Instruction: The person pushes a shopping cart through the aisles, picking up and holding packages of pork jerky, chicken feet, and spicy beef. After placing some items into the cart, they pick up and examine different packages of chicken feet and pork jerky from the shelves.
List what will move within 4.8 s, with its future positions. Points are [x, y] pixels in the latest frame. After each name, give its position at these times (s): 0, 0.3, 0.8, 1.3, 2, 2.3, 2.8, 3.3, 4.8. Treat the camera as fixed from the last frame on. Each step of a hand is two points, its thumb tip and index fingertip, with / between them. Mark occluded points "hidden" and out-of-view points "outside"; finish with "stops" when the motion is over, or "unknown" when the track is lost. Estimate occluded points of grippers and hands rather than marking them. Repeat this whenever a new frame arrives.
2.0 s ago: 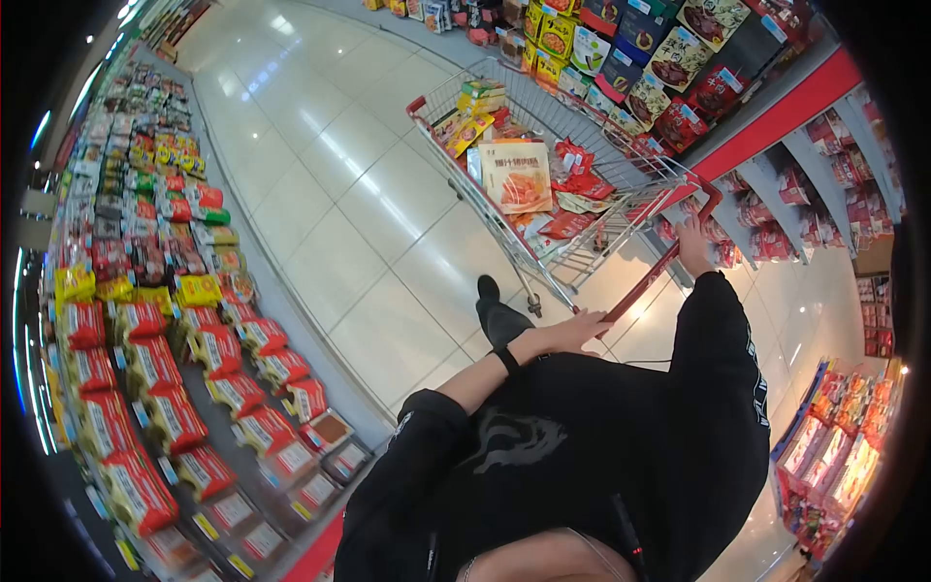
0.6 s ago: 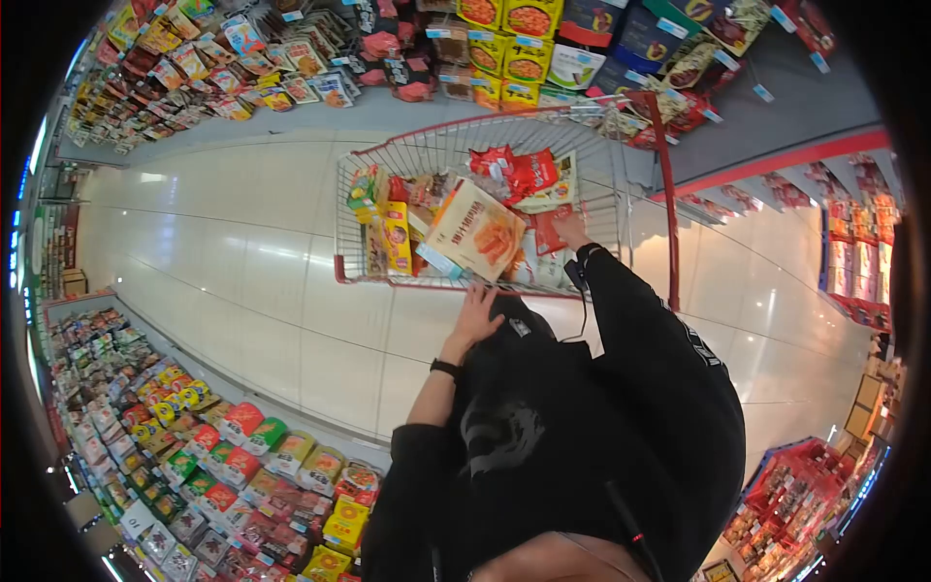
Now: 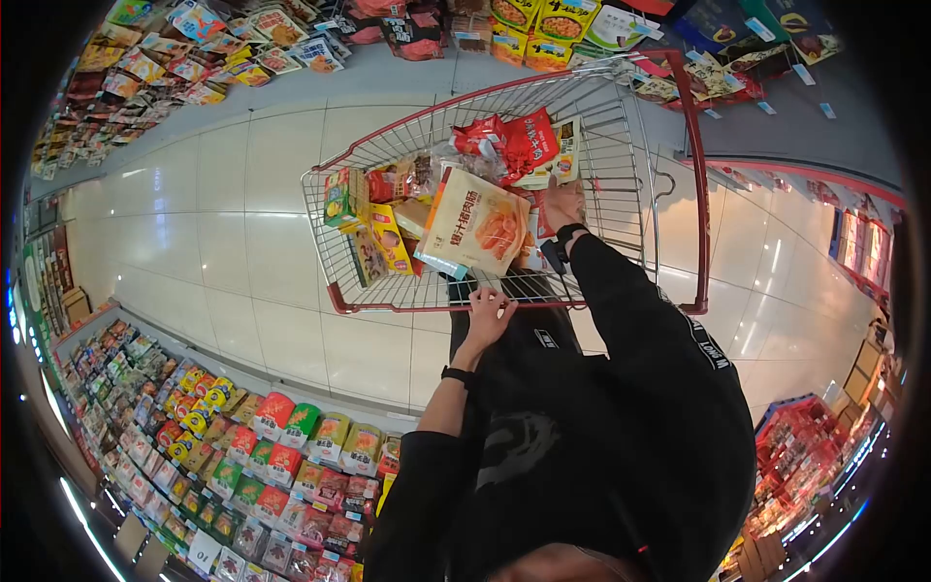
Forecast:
metal shopping cart with red handle: [509, 196] [498, 205] [487, 193] stops
cream sausage packet marked 80: [557, 157] [559, 159] [527, 205] [507, 229] [447, 231] [418, 252] [381, 355] [355, 390] [232, 409]
orange-red chicken feet packet: [544, 221] [566, 213] [588, 252] [588, 229] [531, 158] [495, 177] [439, 282] [430, 361] [330, 332]
bright red spicy beef packet: [527, 144] [527, 144] [527, 144] [527, 144] [527, 144] [527, 144] [527, 144] [527, 144] [378, 298]
left hand: [514, 306]/[506, 305] [517, 310]/[512, 305] [512, 275]/[498, 236] [454, 246]/[451, 209] [433, 267]/[433, 244] [390, 293]/[399, 264] [359, 341]/[379, 318] [358, 418]/[369, 388] [251, 397]/[257, 403]
right hand: [553, 177]/[569, 184] [563, 173]/[570, 187] [552, 235]/[563, 246] [569, 234]/[574, 237] [600, 217]/[589, 202] [547, 286]/[526, 274] [496, 315]/[479, 312] [512, 155]/[511, 158] [282, 498]/[275, 487]

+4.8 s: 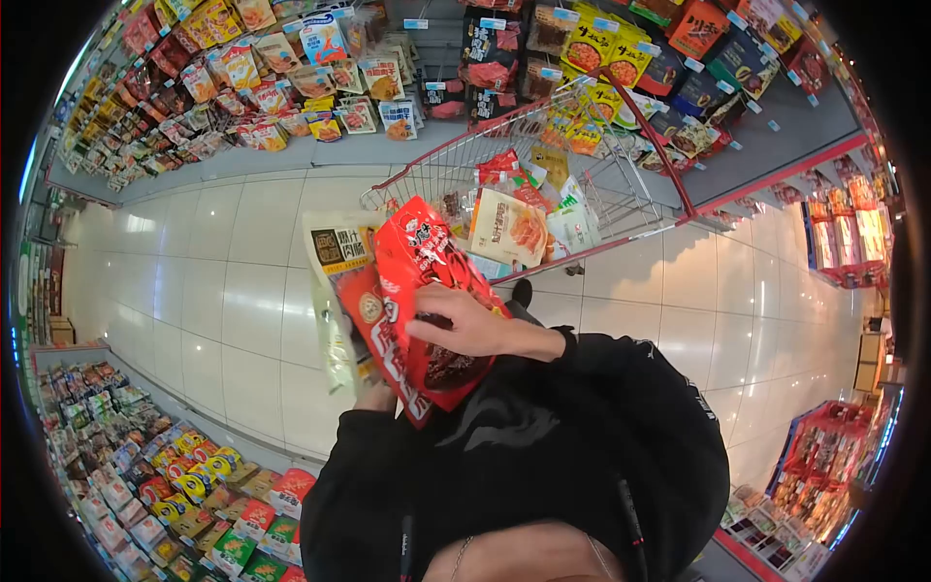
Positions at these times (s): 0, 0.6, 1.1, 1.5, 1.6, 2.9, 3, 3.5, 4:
cream sausage packet marked 80: [339, 291] [368, 296] [266, 294] [279, 324] [303, 293] [562, 240] [561, 245] [567, 236] hidden
orange-red chicken feet packet: [381, 342] [404, 345] [331, 335] [354, 348] [382, 332] [639, 205] [614, 184] [606, 186] [543, 198]
bright red spicy beef packet: [436, 303] [465, 306] [511, 234] [506, 262] [497, 267] [684, 247] [663, 244] [645, 268] [611, 316]
left hand: [367, 280]/[377, 279] [379, 266]/[388, 271] [320, 282]/[328, 290] [328, 298]/[336, 305] [351, 274]/[362, 277] [537, 236]/[540, 226] [554, 246]/[549, 228] [569, 262]/[560, 211] [532, 286]/[534, 274]
right hand: [417, 324]/[411, 313] [496, 306]/[487, 285] [548, 248]/[535, 239] [525, 257]/[505, 249] [521, 261]/[499, 251] [691, 258]/[674, 244] [676, 256]/[659, 243] [655, 277]/[638, 262] [631, 323]/[619, 299]

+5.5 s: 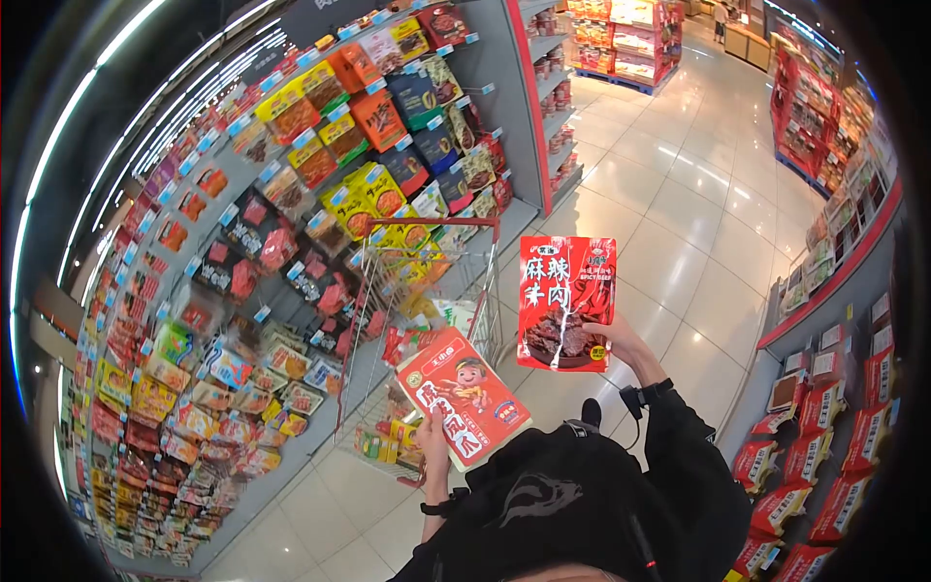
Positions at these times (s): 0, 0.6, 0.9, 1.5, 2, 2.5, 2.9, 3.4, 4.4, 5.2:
orange-red chicken feet packet: [463, 397] [546, 305] [559, 284] [559, 199] [536, 168] [538, 146] [518, 144] [495, 140] [480, 129] [481, 123]
bright red spicy beef packet: [566, 303] [613, 223] [615, 216] [623, 183] [587, 152] [553, 132] [529, 134] [508, 128] [499, 132] [500, 131]
left hand: [434, 409]/[445, 407] [522, 316]/[529, 318] [536, 290]/[543, 294] [540, 200]/[546, 205] [521, 167]/[527, 174] [528, 147]/[533, 151] [512, 147]/[515, 150] [489, 142]/[494, 145] [474, 128]/[477, 132] [474, 122]/[478, 124]
right hand: [585, 325]/[583, 302] [642, 226]/[637, 221] [643, 213]/[637, 209] [641, 174]/[638, 173] [603, 135]/[599, 139] [565, 110]/[563, 115] [538, 113]/[538, 119] [518, 109]/[517, 115] [507, 108]/[506, 113] [508, 108]/[506, 113]

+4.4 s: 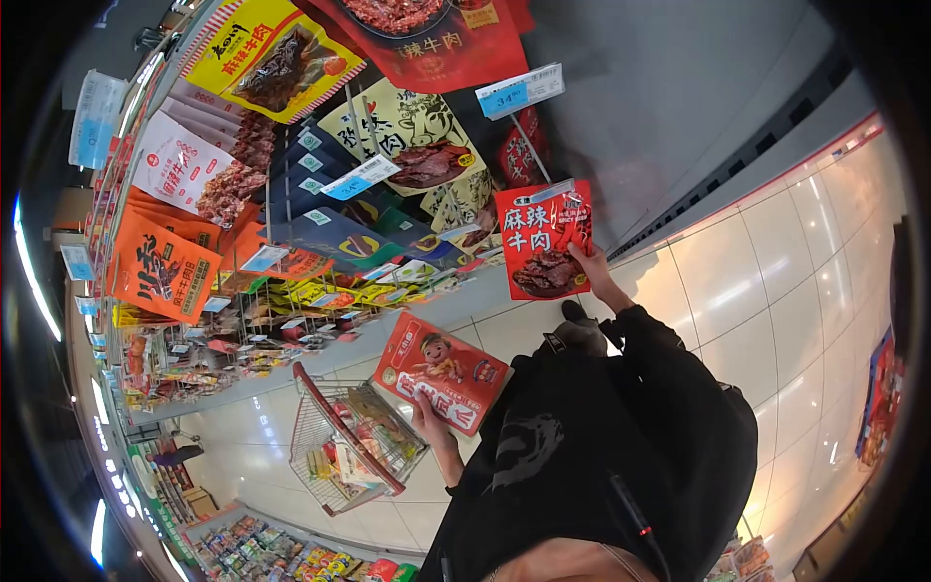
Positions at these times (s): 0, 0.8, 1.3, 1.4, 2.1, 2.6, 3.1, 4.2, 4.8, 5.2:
cream sausage packet marked 80: hidden hidden hidden hidden hidden hidden [485, 399] [444, 544] [408, 569] [398, 580]
orange-red chicken feet packet: [441, 372] [449, 360] [449, 358] [450, 358] [452, 370] [447, 360] [506, 356] [471, 462] [418, 546] [398, 553]
bright red spicy beef packet: [547, 240] [552, 235] [550, 237] [548, 233] [537, 171] [541, 209] [541, 209] [541, 209] [541, 209] hidden
left hand: [417, 395]/[428, 387] [422, 380]/[434, 377] [422, 379]/[436, 378] [422, 379]/[436, 378] [429, 393]/[441, 386] [425, 383]/[441, 379] [488, 384]/[487, 380] [449, 550]/[446, 553] [418, 574]/[401, 572] outside/[404, 574]
right hand: [571, 244]/[569, 240] [576, 238]/[573, 234] [574, 235]/[573, 231] [572, 231]/[572, 229] [545, 171]/[559, 171] [526, 253]/[522, 261] [532, 366]/[520, 335] [492, 470]/[486, 451] [424, 550]/[417, 534] [398, 552]/[396, 542]

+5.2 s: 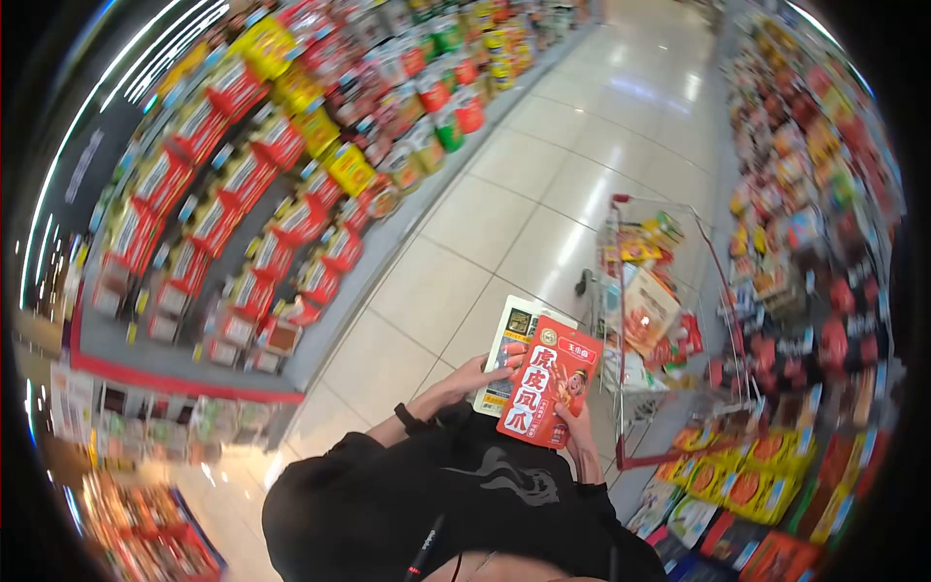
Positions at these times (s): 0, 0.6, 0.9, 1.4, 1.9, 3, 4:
cream sausage packet marked 80: [514, 349] [490, 240] [402, 216] [389, 186] [470, 153] [514, 97] [587, 73]
orange-red chicken feet packet: [550, 381] [530, 281] [462, 253] [440, 199] [514, 164] [583, 127] [638, 90]
left hand: [512, 372]/[514, 357] [463, 282]/[482, 274] [401, 225]/[418, 218] [394, 195]/[400, 191] [469, 157]/[472, 161] [508, 98]/[511, 103] [585, 73]/[583, 77]
right hand: [557, 406]/[565, 387] [517, 332]/[535, 322] [472, 255]/[485, 251] [454, 199]/[456, 197] [525, 166]/[526, 167] [588, 124]/[591, 130] [640, 90]/[642, 93]

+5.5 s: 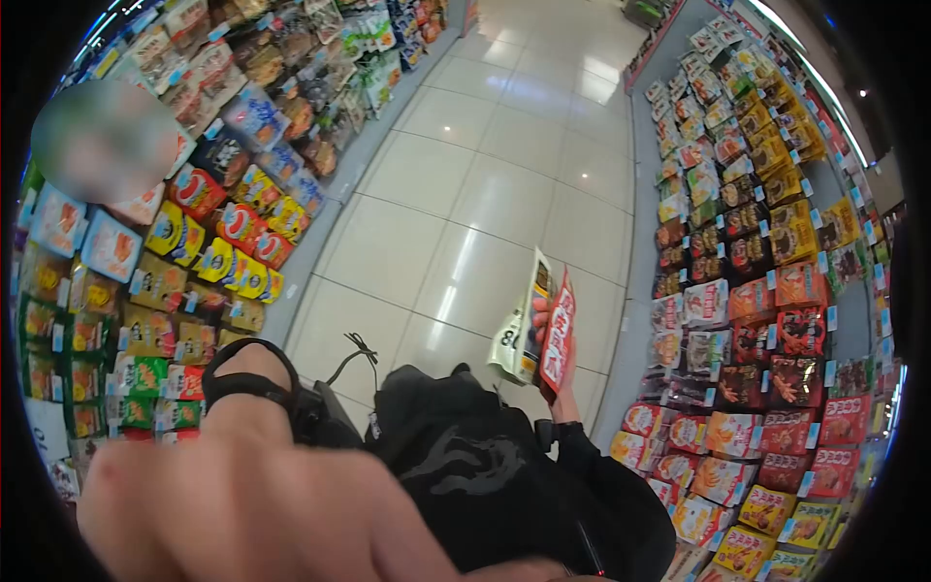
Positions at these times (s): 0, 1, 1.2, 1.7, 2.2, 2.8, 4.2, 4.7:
cream sausage packet marked 80: [524, 320] [565, 197] [581, 196] [635, 156] [653, 206] [659, 186] [684, 260] [685, 347]
orange-red chicken feet packet: [559, 332] [587, 220] [601, 219] [650, 177] [656, 227] [655, 200] [666, 279] [601, 414]
left hand: [344, 486]/[348, 472] outside outside outside outside outside [672, 240]/[668, 257] [687, 324]/[681, 334]
right hand: [576, 329]/[547, 308] [605, 219]/[584, 205] [617, 224]/[602, 208] [666, 184]/[648, 169] [666, 235]/[659, 222] [663, 206]/[660, 204] [663, 282]/[655, 288] [589, 422]/[584, 424]

